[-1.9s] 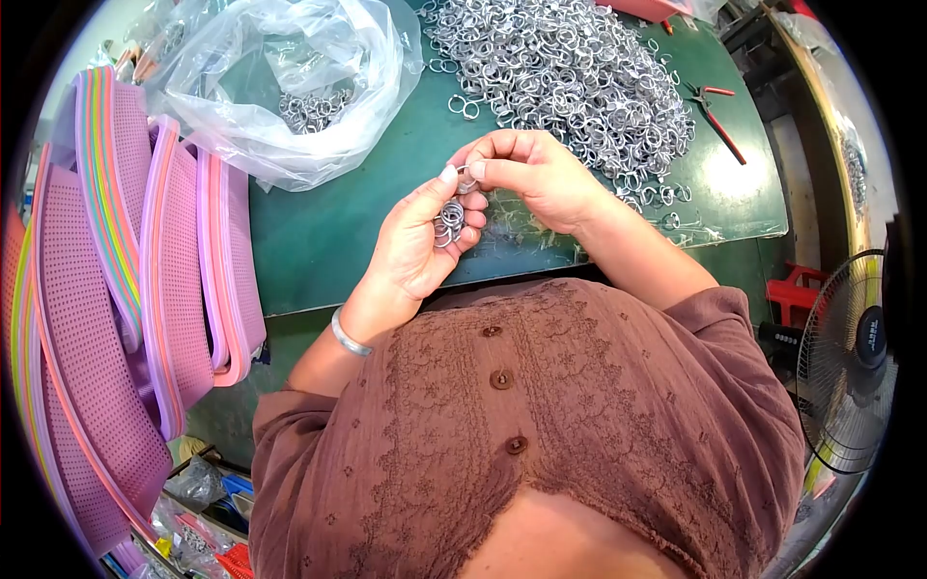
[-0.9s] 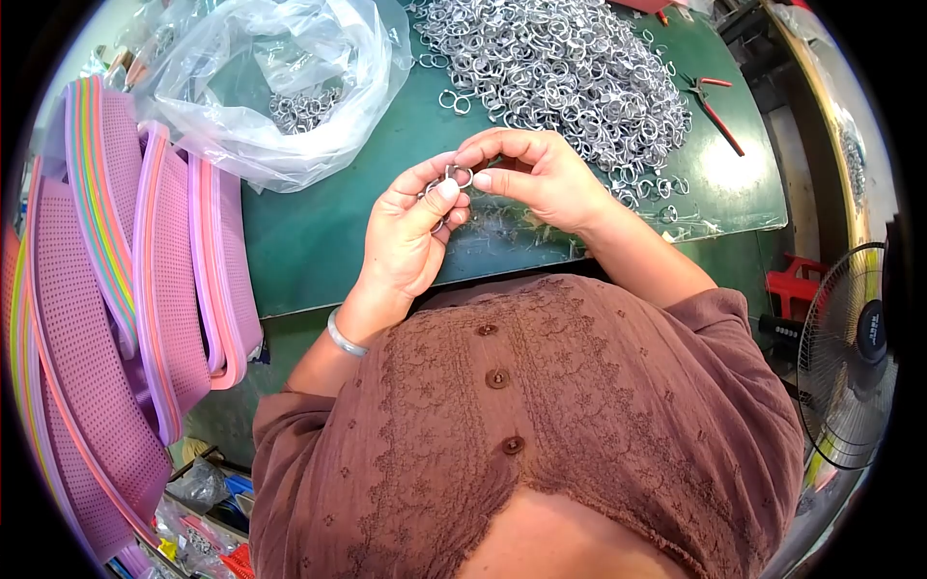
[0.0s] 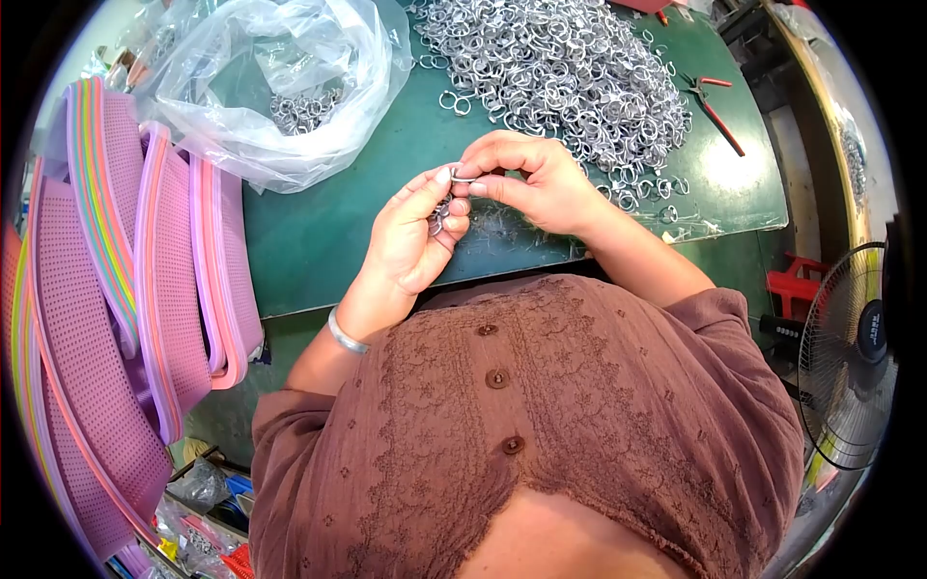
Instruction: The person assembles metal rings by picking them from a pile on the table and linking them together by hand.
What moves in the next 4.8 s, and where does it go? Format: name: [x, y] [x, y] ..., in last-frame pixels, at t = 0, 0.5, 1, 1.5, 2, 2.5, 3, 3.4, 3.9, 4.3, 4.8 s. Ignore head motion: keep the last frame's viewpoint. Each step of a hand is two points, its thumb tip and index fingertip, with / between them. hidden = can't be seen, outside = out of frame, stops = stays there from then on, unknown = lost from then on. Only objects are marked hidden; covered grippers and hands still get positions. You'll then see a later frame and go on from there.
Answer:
handful of silver metal rings: [439, 216] [443, 211] [446, 216] [444, 225] [440, 220] [418, 184] [406, 155] [402, 166] [423, 166] [441, 169] [446, 166]
left hand: [439, 172]/[461, 168] [448, 166]/[461, 166] [456, 169]/[468, 165] [461, 172]/[461, 173] [452, 170]/[455, 172] [394, 156]/[428, 141] [378, 142]/[410, 106] [376, 148]/[400, 113] [395, 143]/[421, 110] [416, 142]/[447, 118] [404, 133]/[455, 120]
right hand: [479, 186]/[465, 177] [479, 169]/[467, 165] [483, 169]/[474, 165] [488, 160]/[474, 163] [477, 154]/[470, 163] outside [454, 382]/[421, 383] [464, 349]/[427, 350] [460, 139]/[449, 125] [462, 146]/[460, 136] [478, 142]/[470, 134]

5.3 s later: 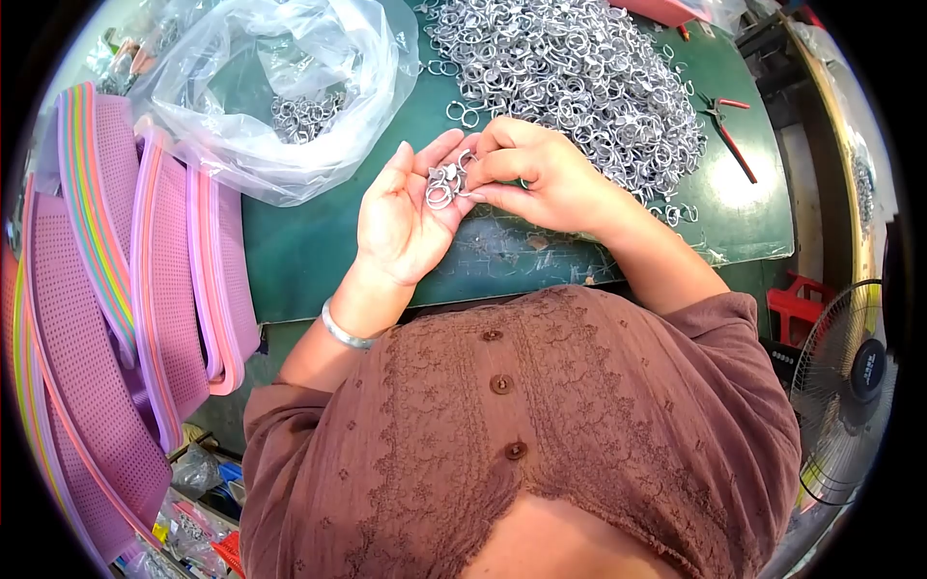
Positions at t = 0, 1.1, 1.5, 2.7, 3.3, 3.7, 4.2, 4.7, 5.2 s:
handful of silver metal rings: [446, 182] [455, 178] [455, 177] [449, 162] [435, 117] [433, 114] stops
left hand: [403, 146]/[459, 135] [413, 145]/[471, 141] [413, 140]/[473, 139] [426, 110]/[465, 117] [422, 94]/[451, 86] [423, 95]/[454, 95] stops
right hand: [484, 197]/[480, 183] [484, 177]/[483, 166] [479, 183]/[477, 162] [497, 162]/[495, 145] outside outside outside outside outside

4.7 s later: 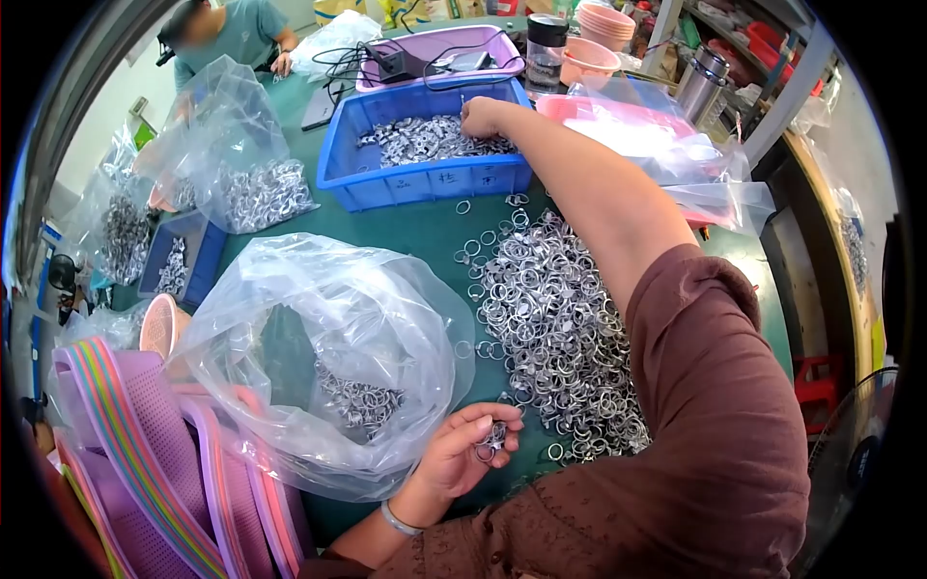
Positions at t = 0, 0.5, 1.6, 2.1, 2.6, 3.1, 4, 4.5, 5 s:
handful of silver metal rings: [491, 439] [491, 438] [490, 437] [490, 439] [502, 476] [422, 489] hidden hidden hidden
clear plastic bag of rings: [332, 362] [332, 362] [332, 362] [332, 362] [332, 362] [332, 362] [330, 369] [339, 386] [345, 385]
left hand: [481, 420]/[510, 413] [483, 420]/[511, 412] [480, 420]/[511, 412] [483, 418]/[512, 413] [498, 453]/[523, 445] [415, 473]/[433, 454] [364, 459]/[361, 443] [375, 478]/[374, 464] [377, 479]/[377, 467]
right hand: [465, 135]/[466, 128] [479, 138]/[459, 134] [455, 129]/[457, 126] [456, 113]/[459, 116] [612, 116]/[593, 118] [747, 388]/[749, 384] [584, 465]/[554, 467] [401, 402]/[371, 379] [373, 407]/[347, 374]

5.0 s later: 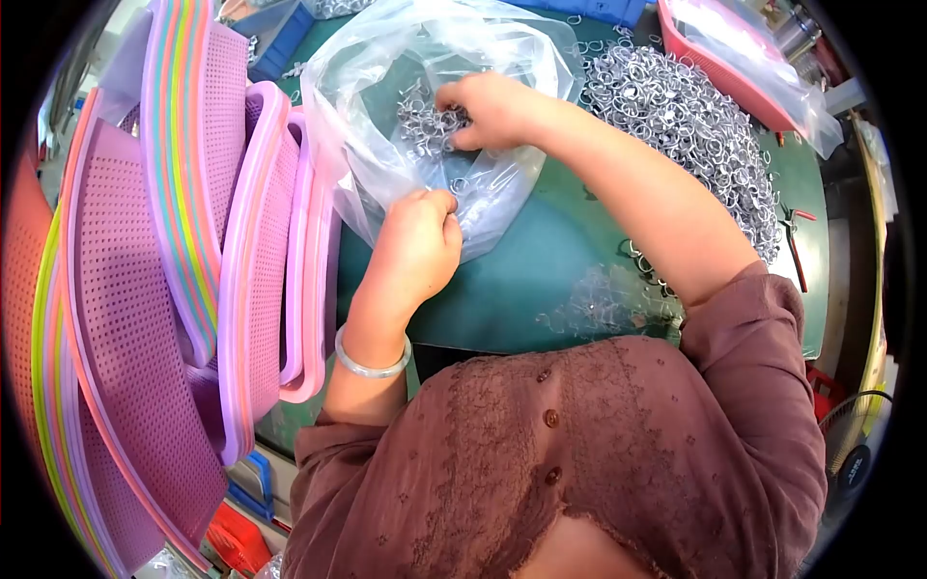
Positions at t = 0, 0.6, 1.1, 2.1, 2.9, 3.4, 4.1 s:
clear plastic bag of rings: [435, 119] [445, 125] [442, 125] [435, 110] [435, 109] [435, 112] [454, 105]
silver metal ring: hidden hidden hidden [470, 138] [492, 138] hidden hidden
left hand: [449, 216]/[451, 205] [457, 224]/[458, 212] [457, 225]/[459, 212] [459, 178]/[457, 159] [463, 177]/[463, 156] [465, 192]/[463, 177] [631, 245]/[640, 224]
right hand: [460, 144]/[440, 109] [458, 81]/[454, 58] [461, 105]/[450, 95] [485, 144]/[476, 136] [494, 147]/[499, 133] [482, 126]/[474, 109] [790, 323]/[793, 313]

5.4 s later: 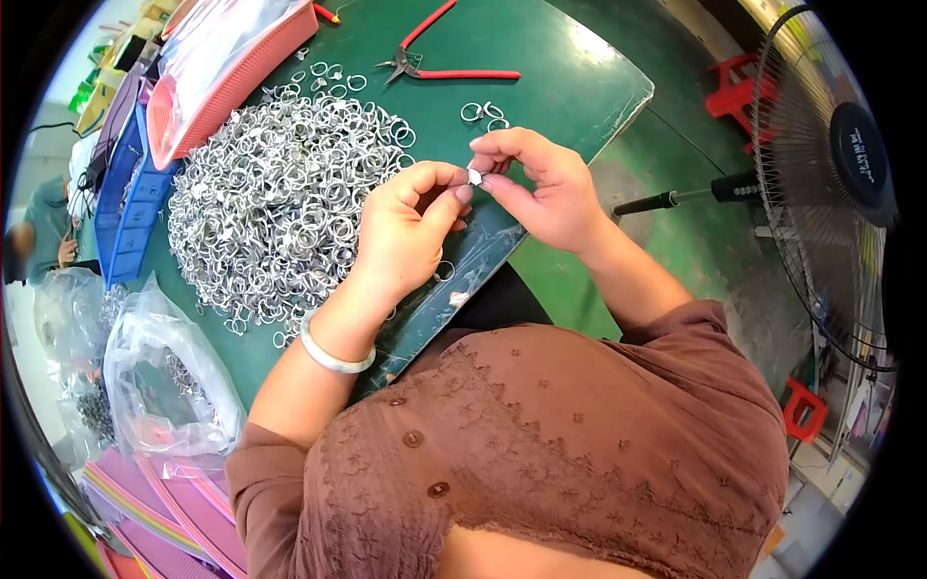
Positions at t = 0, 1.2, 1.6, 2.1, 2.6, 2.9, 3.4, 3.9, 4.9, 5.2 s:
silver metal ring: [475, 177] [457, 186] [450, 182] [449, 179] [456, 181] [458, 181] [457, 184] [455, 181] [464, 182] [464, 186]
left hand: [466, 192]/[468, 184] [455, 204]/[451, 196] [451, 197]/[456, 185] [441, 190]/[454, 181] [449, 195]/[462, 185] [451, 194]/[464, 184] [446, 195]/[461, 188] [436, 193]/[442, 192] [453, 200]/[455, 191] [452, 206]/[452, 202]
right hand: [487, 179]/[482, 150] [479, 185]/[464, 161] [472, 189]/[452, 172] [472, 183]/[452, 169] [474, 185]/[454, 170] [477, 187]/[458, 177] [477, 189]/[458, 175] [475, 183]/[462, 177] [474, 183]/[454, 175] [474, 182]/[453, 172]

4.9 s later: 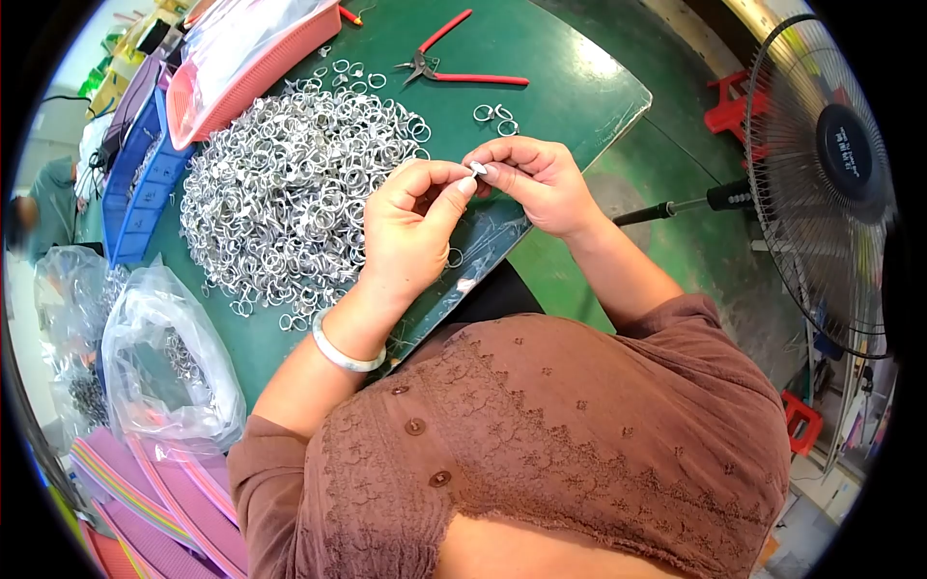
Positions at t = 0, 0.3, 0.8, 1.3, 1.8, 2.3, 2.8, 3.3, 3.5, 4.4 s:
silver metal ring: [478, 169] [479, 173] [472, 176] [471, 179] [478, 179] [459, 173] [471, 177] [456, 200] [454, 209] hidden
silver metal ring: [507, 127] [507, 127] [507, 127] [507, 127] [507, 127] [507, 127] [511, 125] [491, 159] [482, 177] [481, 169]
left hand: [468, 184]/[470, 177] [467, 191]/[467, 187] [471, 195]/[466, 183] [482, 197]/[471, 179] [460, 171]/[477, 176] [441, 166]/[472, 178] [450, 168]/[472, 174] [462, 167]/[471, 169] [465, 170]/[472, 179] [466, 173]/[472, 176]
right hand: [487, 171]/[469, 164] [487, 170]/[469, 160] [486, 172]/[475, 164] [487, 173]/[478, 166] [492, 173]/[478, 149] [523, 128]/[510, 118] [526, 131]/[518, 123] [499, 168]/[492, 159] [496, 184]/[487, 175] [496, 182]/[495, 173]

